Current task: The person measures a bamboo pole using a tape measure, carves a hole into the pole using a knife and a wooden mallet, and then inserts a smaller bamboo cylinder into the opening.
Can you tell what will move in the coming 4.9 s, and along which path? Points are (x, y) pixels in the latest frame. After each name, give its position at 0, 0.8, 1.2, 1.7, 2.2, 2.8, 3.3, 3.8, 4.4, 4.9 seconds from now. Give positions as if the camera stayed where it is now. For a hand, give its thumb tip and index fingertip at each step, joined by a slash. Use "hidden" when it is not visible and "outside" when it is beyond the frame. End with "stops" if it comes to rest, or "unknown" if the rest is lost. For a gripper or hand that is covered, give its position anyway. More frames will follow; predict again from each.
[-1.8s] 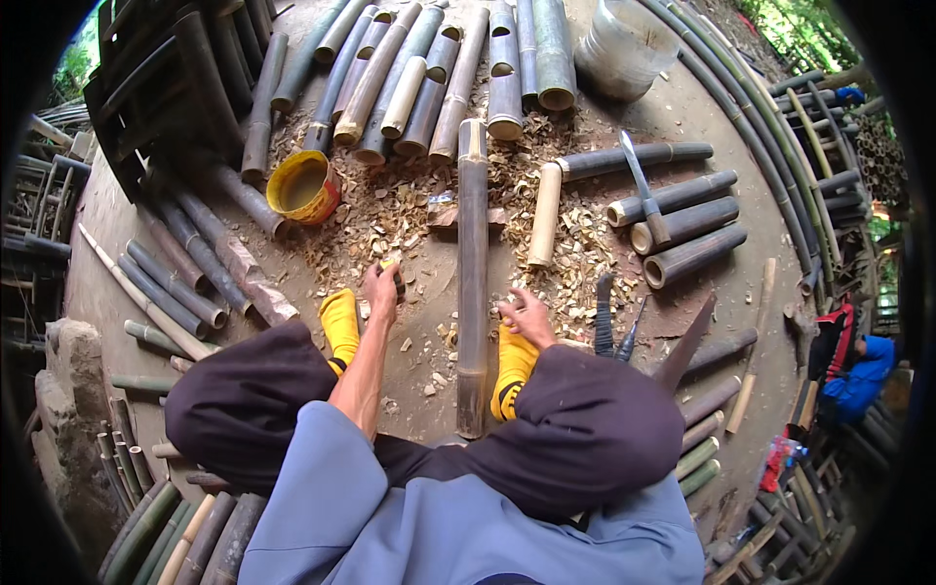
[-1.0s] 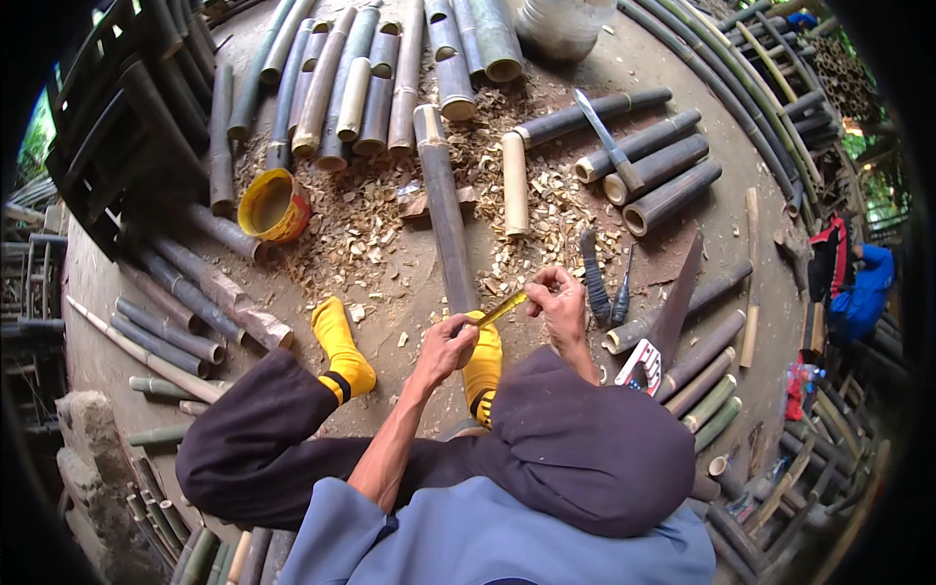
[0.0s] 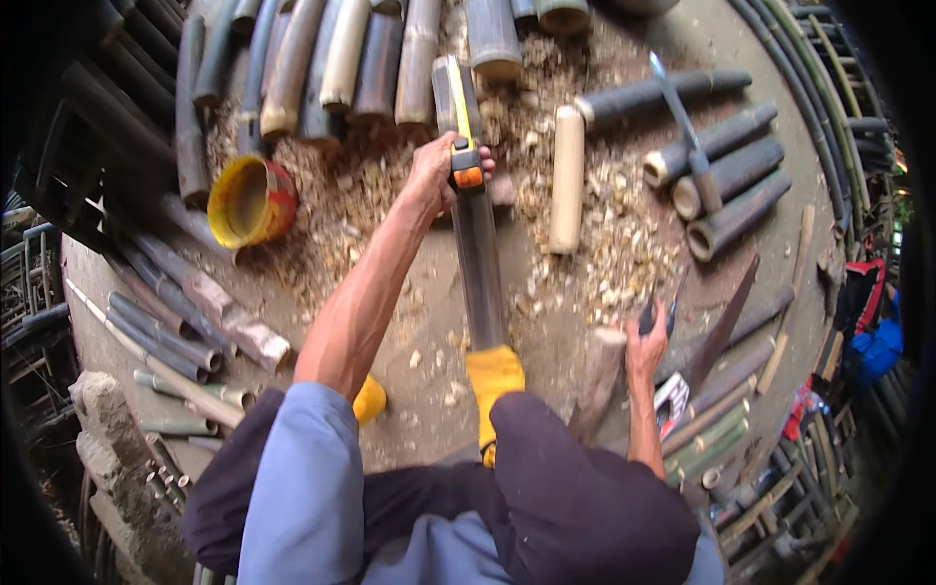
orange and black tape measure: (465, 164) (491, 367) (489, 367) (488, 366) (489, 366) (511, 358) (420, 335) (409, 353) stops
short curved knife with black wrapped handle: (648, 314) (539, 334) (538, 324) (539, 318) (541, 315) (547, 310) (639, 246) (645, 262) stops
pale peeled bamboo cylinder: (567, 180) (567, 180) (567, 180) (567, 180) (567, 180) (567, 180) (567, 180) (536, 215) (417, 248) (478, 262)
left hand: (463, 141)/(480, 150) (493, 328)/(504, 342) (494, 331)/(505, 344) (495, 331)/(506, 344) (495, 331)/(506, 344) (510, 317)/(519, 325) (405, 294)/(413, 296) (484, 230)/(474, 203) (357, 175)/(360, 173) (473, 153)/(481, 157)
right hand: (633, 324)/(651, 306) (551, 347)/(550, 327) (550, 337)/(546, 315) (551, 331)/(547, 310) (555, 325)/(547, 304) (563, 319)/(557, 302) (624, 257)/(651, 239) (527, 291)/(529, 258) (658, 190)/(677, 159) (491, 348)/(468, 328)

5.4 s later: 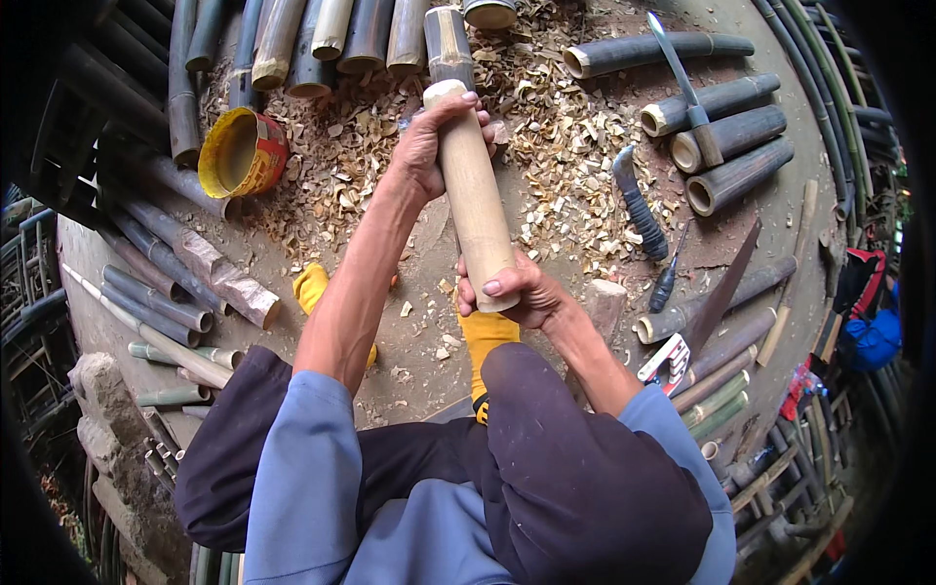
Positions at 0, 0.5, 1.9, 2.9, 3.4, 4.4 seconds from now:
pale peeled bamboo cylinder: (472, 196) (469, 197) (492, 183) (496, 182) (504, 186) (493, 181)
left hand: (476, 96)/(474, 105) (473, 100)/(477, 105) (495, 97)/(480, 105) (501, 97)/(495, 104) (522, 101)/(522, 109) (513, 108)/(507, 106)
right hand: (480, 284)/(463, 266) (480, 280)/(463, 266) (527, 221)/(486, 245) (521, 245)/(492, 243) (508, 269)/(484, 256) (488, 278)/(485, 252)

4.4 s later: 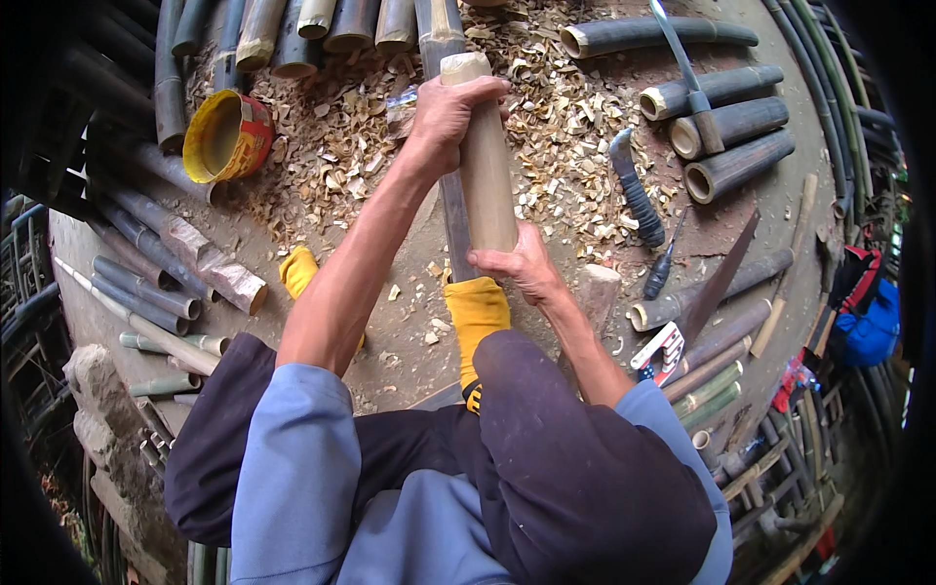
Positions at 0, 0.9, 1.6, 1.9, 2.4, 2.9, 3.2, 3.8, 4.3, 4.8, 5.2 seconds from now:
pale peeled bamboo cylinder: (483, 161) (485, 157) (486, 153) (422, 157) (360, 214) (411, 243) (422, 236) (433, 235) (441, 242) stops
long-bladed knife: (689, 73) (689, 73) (689, 73) (689, 73) (690, 74) (569, 224) (503, 117) (511, 126) (517, 125) (579, 101) (546, 170)
left hand: (504, 84)/(498, 83) (509, 98)/(499, 87) (518, 99)/(491, 85) (472, 134)/(435, 101) (281, 206)/(277, 167) (438, 239)/(398, 202) (457, 239)/(418, 203) (465, 240)/(436, 205) (480, 254)/(446, 219) (482, 260)/(454, 227) (489, 263)/(467, 235)
right hand: (476, 262)/(474, 235) (471, 260)/(480, 237) (464, 241)/(487, 203) (653, 144)/(683, 119) (688, 123)/(700, 122) (530, 223)/(543, 206) (476, 213)/(488, 196) (475, 213)/(490, 193) (474, 215)/(488, 194) (566, 192)/(577, 168) (600, 200)/(615, 179)

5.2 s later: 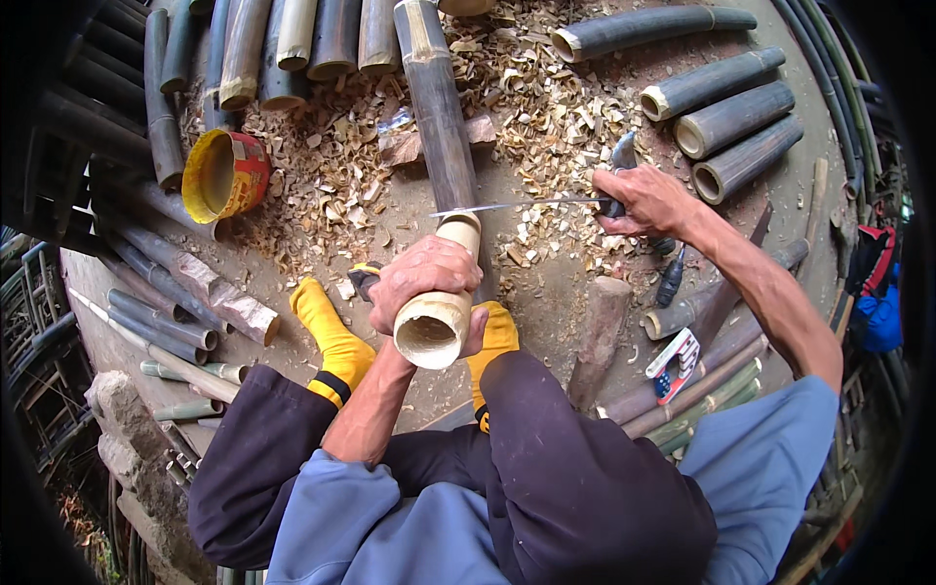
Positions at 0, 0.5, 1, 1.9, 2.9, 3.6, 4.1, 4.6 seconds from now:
pale peeled bamboo cylinder: (443, 287) (440, 285) (542, 167) (514, 147) stops
long-bladed knife: (541, 202) (573, 241) (686, 213) (363, 196) (384, 211) (382, 215) (371, 222) (389, 236)
wooden log mallet: (598, 342) (598, 342) (598, 342) (539, 297) (618, 127) (477, 206) (468, 216) (545, 231)
left hand: (488, 302)/(462, 280) (481, 278)/(452, 251) (606, 160)/(534, 92) (328, 237)/(328, 243) (339, 224)/(319, 228) (357, 228)/(331, 228) (354, 235)/(336, 230) (335, 279)/(332, 266)
right hand: (607, 213)/(621, 189) (629, 254)/(643, 232) (656, 291)/(688, 268) (567, 345)/(586, 284) (572, 216)/(648, 101) (491, 254)/(483, 162) (497, 282)/(499, 182) (541, 273)/(563, 216)

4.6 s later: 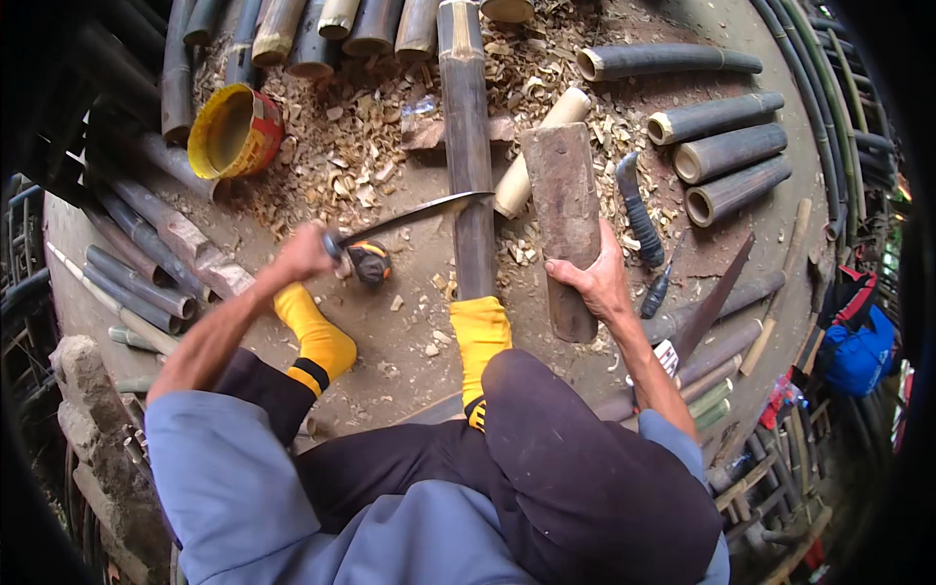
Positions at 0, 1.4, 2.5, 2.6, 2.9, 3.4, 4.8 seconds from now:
long-bladed knife: (402, 218) (413, 241) (406, 223) (407, 225) (420, 268) (409, 189) (408, 199)
wooden log mallet: (565, 228) (451, 369) (486, 256) (477, 261) (590, 275) (607, 286) (579, 97)
left hand: (336, 255)/(334, 242) (328, 246)/(331, 228) (336, 218)/(340, 204) (335, 216)/(338, 201) (356, 312)/(349, 287) (332, 215)/(327, 197) (334, 213)/(332, 200)
right hand: (553, 268)/(575, 220) (516, 347)/(484, 333) (541, 290)/(521, 245) (540, 288)/(521, 233) (568, 328)/(608, 283) (586, 326)/(642, 260) (526, 176)/(577, 76)

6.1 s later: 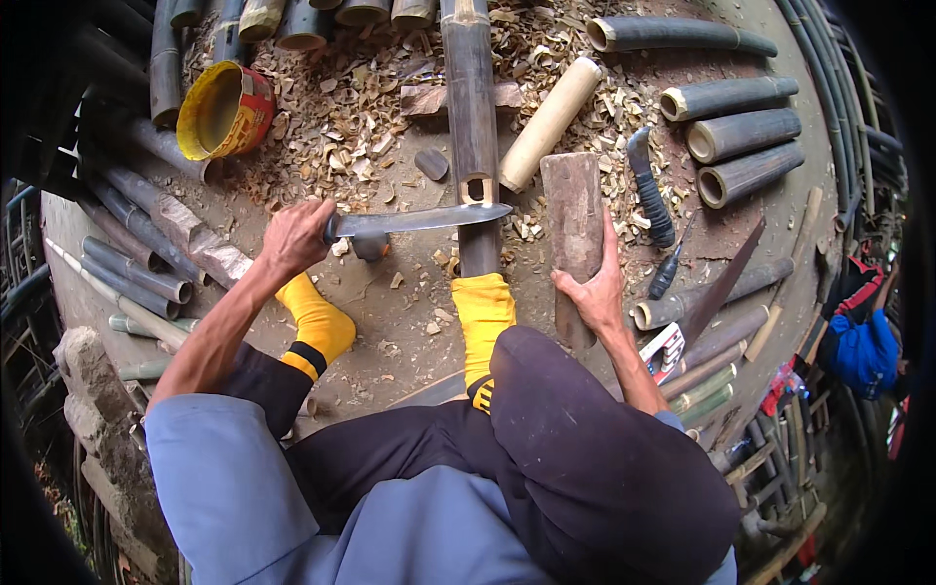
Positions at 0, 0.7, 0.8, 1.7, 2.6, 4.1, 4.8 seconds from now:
long-bladed knife: (407, 221) (408, 218) (408, 217) (404, 208) (404, 183) (751, 167) (772, 205)
wooden log mallet: (575, 246) (498, 261) (474, 320) (470, 274) (556, 233) (586, 260) (586, 260)
small dark oval bamboo chip: (431, 164) (431, 164) (431, 164) (431, 164) (431, 164) (433, 170) (532, 245)
left hand: (324, 224)/(324, 215) (318, 222)/(324, 207) (317, 220)/(322, 206) (315, 211)/(322, 191) (334, 207)/(321, 199) (422, 187)/(423, 153) (528, 259)/(518, 218)
right hand: (561, 275)/(613, 206) (538, 298)/(511, 254) (536, 334)/(500, 312) (517, 296)/(496, 262) (558, 270)/(583, 183) (730, 205)/(747, 205) (536, 257)/(536, 239)

